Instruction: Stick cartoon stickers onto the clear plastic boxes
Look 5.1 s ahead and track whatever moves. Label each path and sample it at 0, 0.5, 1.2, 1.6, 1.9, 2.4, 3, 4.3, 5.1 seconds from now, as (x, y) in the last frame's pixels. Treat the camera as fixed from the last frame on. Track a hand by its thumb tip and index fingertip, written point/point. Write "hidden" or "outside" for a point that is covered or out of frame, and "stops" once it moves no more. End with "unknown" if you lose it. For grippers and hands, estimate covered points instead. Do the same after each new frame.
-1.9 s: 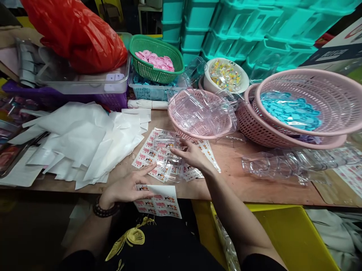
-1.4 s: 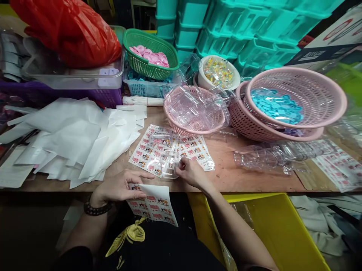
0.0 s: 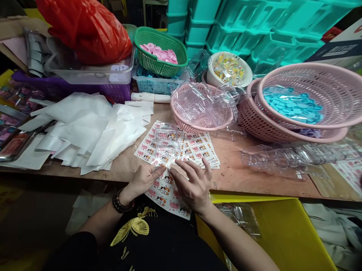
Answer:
cartoon sticker sheet: (170, 191) (166, 179) (168, 170) (174, 179) (176, 185) (177, 187) (179, 187) (178, 193) (153, 191)
clear plastic box: (167, 155) (167, 155) (167, 155) (168, 158) (167, 160) (167, 159) (168, 161) (257, 207) hidden
cartoon sticker: hidden hidden (178, 150) (174, 145) (169, 154) (167, 157) (168, 158) hidden hidden
left hand: (166, 169)/(157, 181) (161, 173)/(160, 172) (162, 168)/(166, 167) (166, 177)/(167, 172) (167, 185)/(166, 184) (168, 187)/(167, 184) (168, 189)/(169, 184) (163, 189)/(170, 187) (135, 187)/(145, 188)
right hand: (173, 173)/(168, 171) (177, 163)/(174, 150) (178, 157)/(177, 150) (175, 146)/(181, 150) (165, 153)/(176, 157) (164, 158)/(177, 160) (167, 158)/(179, 161) (260, 208)/(252, 203) (165, 131)/(160, 125)

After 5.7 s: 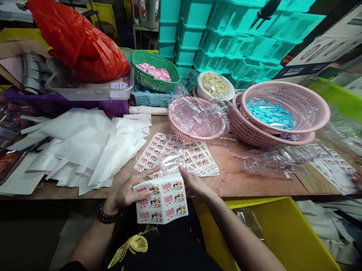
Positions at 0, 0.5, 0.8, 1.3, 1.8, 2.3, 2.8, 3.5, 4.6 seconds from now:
cartoon sticker sheet: (169, 197) (174, 190) (178, 188) (180, 198) (180, 195) (178, 194) (178, 195) (182, 192) hidden
clear plastic box: (171, 163) (173, 163) (173, 163) (173, 163) (173, 167) (172, 167) (171, 167) (173, 169) (268, 245)
right hand: (178, 164)/(179, 181) (176, 187)/(180, 183) (191, 187)/(195, 187) (197, 187)/(189, 185) (174, 153)/(182, 156) (165, 153)/(174, 157) (166, 154)/(174, 157) (168, 156)/(172, 158) (285, 246)/(277, 237)

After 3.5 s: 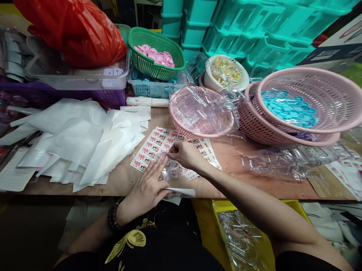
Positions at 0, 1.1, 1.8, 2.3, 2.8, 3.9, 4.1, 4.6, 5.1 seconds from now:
cartoon sticker sheet: (179, 193) hidden hidden (196, 198) (198, 189) (173, 201) (174, 202) (178, 204) (178, 203)
clear plastic box: (171, 167) (267, 246) hidden hidden hidden hidden hidden hidden hidden
clear plastic box: hidden hidden hidden hidden (283, 170) (170, 172) (170, 170) stops
cartoon sticker: hidden hidden hidden hidden hidden hidden (190, 154) (167, 160) (166, 158)
right hand: (166, 154)/(171, 156) (286, 250)/(278, 240) (195, 198)/(198, 193) (204, 190)/(200, 184) (270, 164)/(311, 164) (177, 182)/(187, 154) (194, 176)/(191, 158) (168, 157)/(179, 162) (167, 156)/(177, 160)

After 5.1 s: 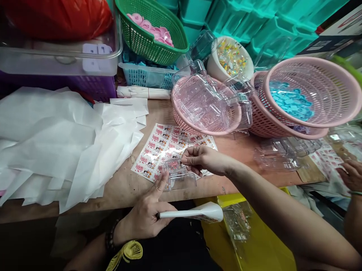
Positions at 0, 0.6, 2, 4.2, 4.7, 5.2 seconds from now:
cartoon sticker sheet: (192, 214) (191, 210) (191, 209) (178, 197) (180, 201) (190, 220)
clear plastic box: (180, 175) (181, 175) (180, 176) (187, 178) stops
left hand: (171, 212)/(178, 214) (171, 211)/(177, 213) (169, 210)/(177, 211) (169, 202)/(164, 198) (170, 206)/(168, 201) (182, 215)/(175, 183)
right hand: (178, 163)/(187, 164) (179, 164)/(187, 164) (177, 166)/(187, 167) outside outside/(302, 254) (212, 210)/(207, 205)

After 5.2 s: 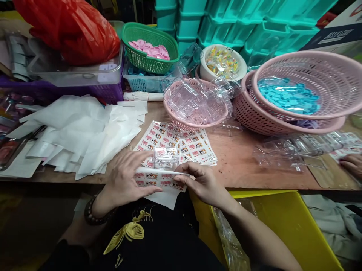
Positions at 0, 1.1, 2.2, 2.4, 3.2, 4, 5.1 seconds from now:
cartoon sticker sheet: (160, 183) (163, 193) (167, 198) (167, 194) (161, 191) (198, 208) (192, 202)
clear plastic box: (166, 159) (166, 159) (163, 159) (163, 159) (271, 221) hidden hidden
cartoon sticker: (176, 181) (172, 166) (161, 165) (162, 166) hidden hidden hidden
left hand: (157, 181)/(153, 156) (151, 187)/(154, 189) (155, 192)/(158, 192) (157, 190)/(158, 191) (159, 187)/(158, 177) (194, 199)/(198, 177) (179, 177)/(175, 183)
right hand: (176, 175)/(178, 177) (178, 165)/(183, 168) (163, 160)/(169, 166) (166, 162)/(168, 164) (279, 226)/(270, 209) (222, 209)/(219, 193) (289, 156)/(338, 147)

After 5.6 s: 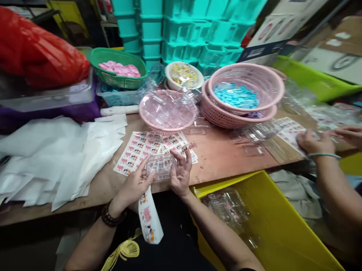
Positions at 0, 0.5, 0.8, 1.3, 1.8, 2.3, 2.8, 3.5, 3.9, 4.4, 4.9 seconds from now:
cartoon sticker sheet: (148, 215) (145, 209) (140, 212) (139, 214) (139, 214) (139, 214) (135, 209) (146, 211) (143, 208) (146, 209) (152, 198)
clear plastic box: (160, 166) (152, 166) (149, 167) (145, 169) (146, 170) (151, 169) stops
cartoon sticker: (188, 147) (157, 168) (147, 167) (144, 172) (145, 174) (153, 176) stops
cartoon sticker: hidden hidden hidden hidden hidden hidden hidden (160, 204) (155, 201) (149, 160) (142, 161)
left hand: (153, 173)/(150, 156) (142, 174)/(136, 157) (142, 177)/(141, 161) (141, 181)/(142, 164) (141, 182)/(142, 164) (140, 183)/(144, 167) (127, 196)/(119, 175) (142, 202)/(144, 195) (145, 204)/(147, 204) (140, 198)/(142, 199) (141, 194)/(143, 195)
right hand: (170, 167)/(186, 148) (162, 167)/(164, 170) (144, 164)/(156, 168) (141, 171)/(154, 172) (141, 172)/(154, 173) (155, 174)/(163, 163) (131, 219)/(136, 208) (155, 205)/(157, 207) (160, 204)/(153, 203) (144, 159)/(154, 161) (144, 158)/(145, 159)

